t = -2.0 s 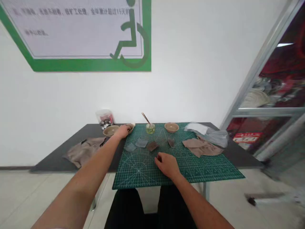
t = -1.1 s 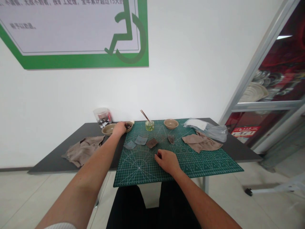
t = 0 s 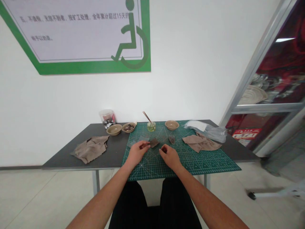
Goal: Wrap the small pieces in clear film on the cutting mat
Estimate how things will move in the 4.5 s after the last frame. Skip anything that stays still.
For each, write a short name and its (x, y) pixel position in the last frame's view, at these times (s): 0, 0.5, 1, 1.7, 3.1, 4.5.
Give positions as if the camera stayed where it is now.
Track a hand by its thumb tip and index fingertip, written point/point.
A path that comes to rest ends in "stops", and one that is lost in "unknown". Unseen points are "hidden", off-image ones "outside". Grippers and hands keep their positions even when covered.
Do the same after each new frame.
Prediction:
small dark brown piece: (147, 145) (152, 152) (155, 152) (153, 144) (151, 144) (150, 144)
small gray-brown sheet: (172, 139) (170, 140) (169, 139) (156, 142) (152, 141) (152, 142)
left hand: (150, 146)/(150, 144) (156, 154)/(155, 153) (160, 156)/(158, 152) (156, 147)/(155, 144) (153, 144)/(152, 144) (152, 145)/(151, 146)
right hand: (160, 149)/(161, 152) (169, 143)/(170, 137) (170, 140)/(168, 139) (158, 143)/(160, 145) (155, 145)/(150, 141) (154, 147)/(149, 141)

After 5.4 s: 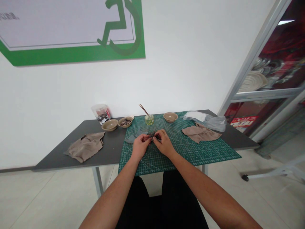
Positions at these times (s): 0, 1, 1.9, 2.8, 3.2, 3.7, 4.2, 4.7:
right hand: (155, 138)/(155, 137) (154, 140)/(148, 134) stops

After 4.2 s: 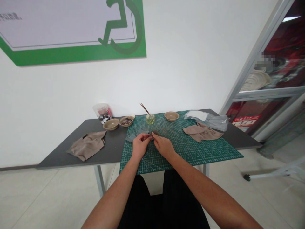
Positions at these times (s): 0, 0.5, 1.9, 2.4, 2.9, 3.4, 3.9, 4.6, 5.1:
right hand: (155, 141)/(151, 134) (155, 141)/(151, 134) (161, 138)/(165, 139) (157, 137)/(159, 133) (155, 137)/(156, 138) stops

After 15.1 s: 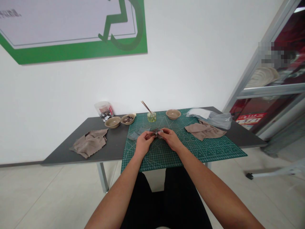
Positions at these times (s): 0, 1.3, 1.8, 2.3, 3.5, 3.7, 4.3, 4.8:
small dark brown piece: (153, 135) (154, 138) (155, 137) (155, 136) (147, 135) (146, 135) (150, 136) (152, 144)
small gray-brown sheet: (158, 133) (157, 136) (159, 136) (159, 135) (155, 134) (156, 137) (154, 145) (155, 146)
left hand: (155, 137)/(154, 134) (154, 140)/(154, 143) (156, 140)/(156, 140) (156, 138)/(155, 138) (154, 135)/(151, 138) (151, 134)/(151, 135) (152, 137)/(151, 136) (152, 147)/(157, 143)
right hand: (159, 133)/(159, 132) (155, 138)/(155, 139) (157, 135)/(157, 137) (157, 134)/(158, 137) (158, 134)/(161, 132) (157, 137)/(160, 130) (155, 144)/(153, 137) (155, 145)/(152, 141)

